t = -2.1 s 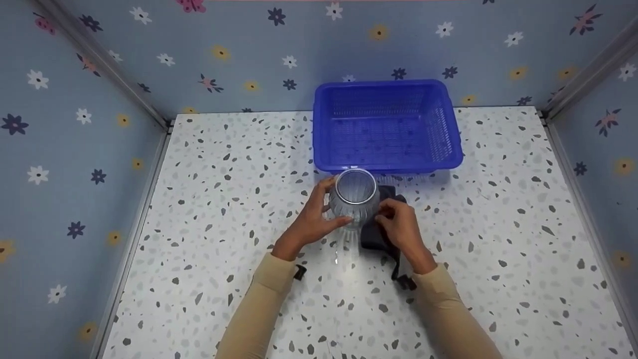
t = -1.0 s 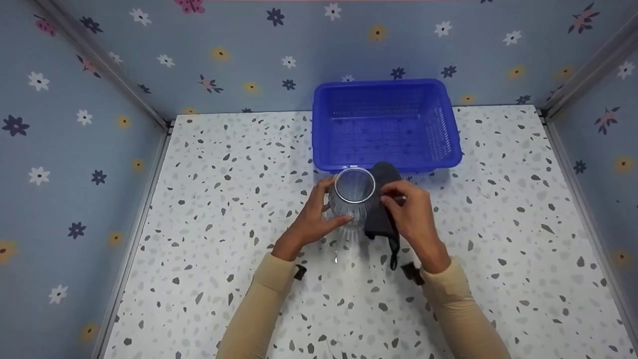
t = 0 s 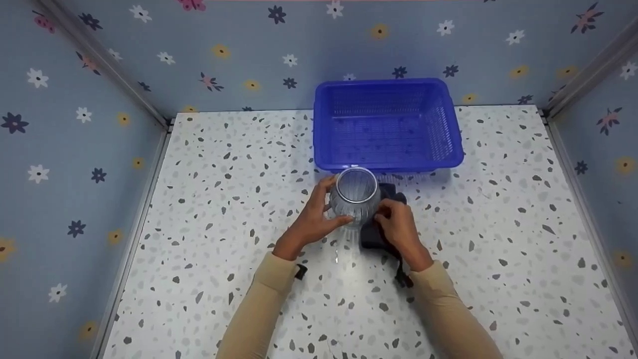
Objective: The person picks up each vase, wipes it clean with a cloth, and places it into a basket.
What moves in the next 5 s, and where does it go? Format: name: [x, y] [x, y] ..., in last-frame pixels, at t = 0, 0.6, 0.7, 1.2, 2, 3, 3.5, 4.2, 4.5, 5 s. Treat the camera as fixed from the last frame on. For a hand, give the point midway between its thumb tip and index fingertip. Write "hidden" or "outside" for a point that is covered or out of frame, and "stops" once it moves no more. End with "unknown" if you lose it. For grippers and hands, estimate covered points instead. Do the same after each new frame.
dark gray cloth: [380, 218] [384, 199] [384, 198] [382, 208] [381, 215] [384, 200] [381, 203] [382, 206] [379, 215] [379, 219]
right hand: [369, 209] [374, 187] [374, 187] [376, 198] [373, 203] [376, 185] [373, 187] [376, 194] [373, 204] [369, 209]

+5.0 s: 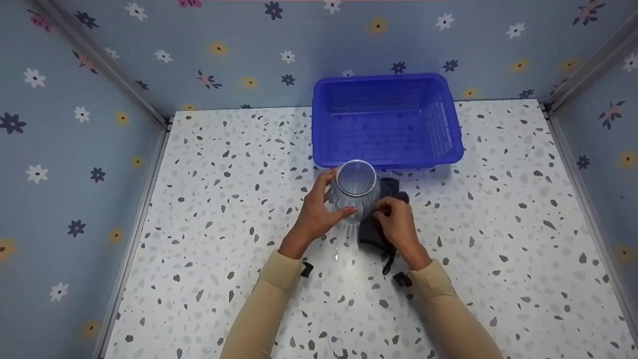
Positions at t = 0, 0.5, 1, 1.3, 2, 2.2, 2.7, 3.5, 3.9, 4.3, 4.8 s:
dark gray cloth: [379, 216] [380, 205] [381, 199] [381, 199] [378, 214] [378, 216] [381, 204] [382, 198] [380, 208] [379, 215] [380, 209]
right hand: [368, 206] [377, 192] [373, 185] [374, 187] [372, 201] [369, 204] [376, 191] [375, 186] [375, 197] [368, 204] [375, 195]

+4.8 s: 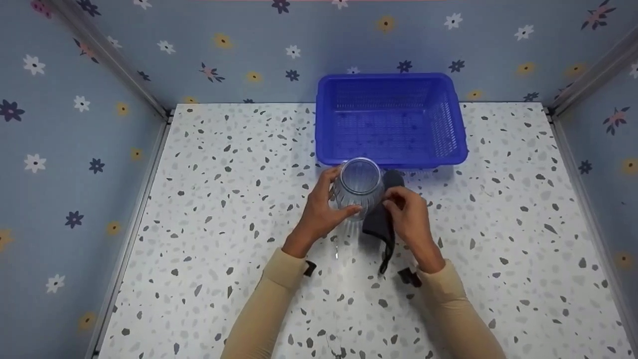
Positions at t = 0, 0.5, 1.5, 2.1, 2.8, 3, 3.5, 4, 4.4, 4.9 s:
dark gray cloth: [382, 208] [385, 195] [382, 207] [380, 213] [386, 198] [386, 194] [385, 196] [381, 211] [381, 212] [386, 199]
right hand: [378, 195] [379, 183] [377, 195] [371, 202] [380, 185] [379, 181] [379, 184] [374, 199] [372, 199] [380, 186]

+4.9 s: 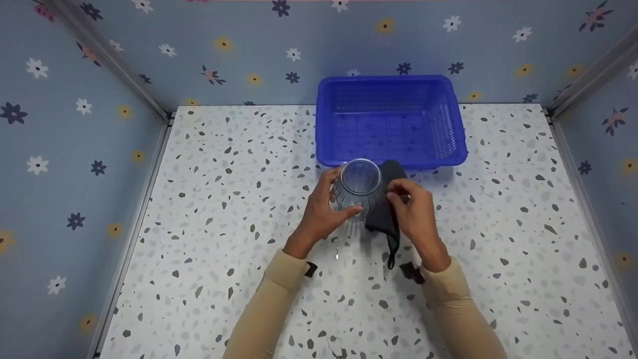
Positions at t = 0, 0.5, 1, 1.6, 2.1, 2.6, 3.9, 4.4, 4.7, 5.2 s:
dark gray cloth: [386, 199] [385, 195] [384, 203] [380, 214] [384, 203] [386, 195] [384, 200] [386, 192] stops
right hand: [380, 187] [377, 182] [380, 191] [371, 203] [380, 190] [378, 181] [378, 186] [375, 180] stops

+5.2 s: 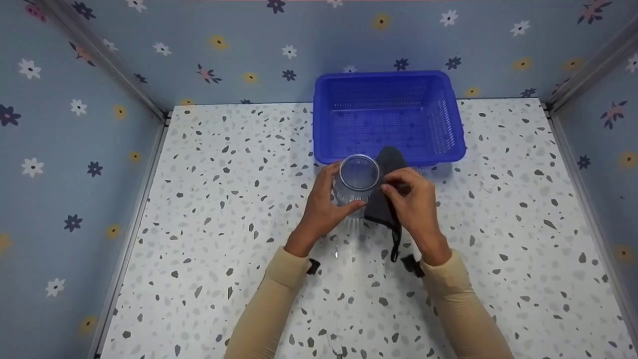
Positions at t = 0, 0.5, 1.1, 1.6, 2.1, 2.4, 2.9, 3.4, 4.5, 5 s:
dark gray cloth: [384, 189] [385, 191] [384, 200] [379, 209] [385, 195] [385, 190] [384, 190] [383, 200] [383, 198] [384, 189]
right hand: [375, 177] [377, 180] [376, 192] [371, 198] [379, 183] [379, 177] [378, 178] [377, 190] [379, 186] [378, 176]

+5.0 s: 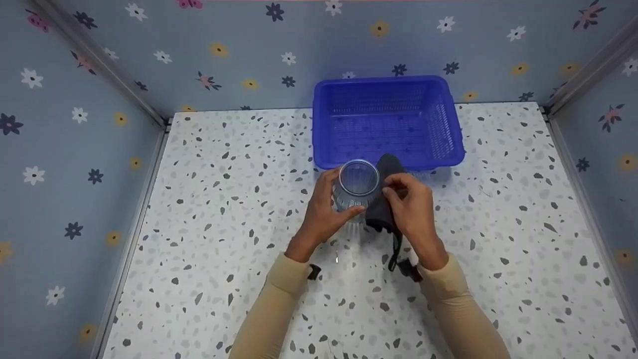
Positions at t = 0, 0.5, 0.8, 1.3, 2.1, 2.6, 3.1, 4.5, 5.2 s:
dark gray cloth: [384, 193] [384, 195] [384, 199] [379, 214] [384, 197] stops
right hand: [378, 181] [377, 181] [380, 188] [371, 204] [379, 185] [376, 181] [380, 188] [378, 182] [378, 183]

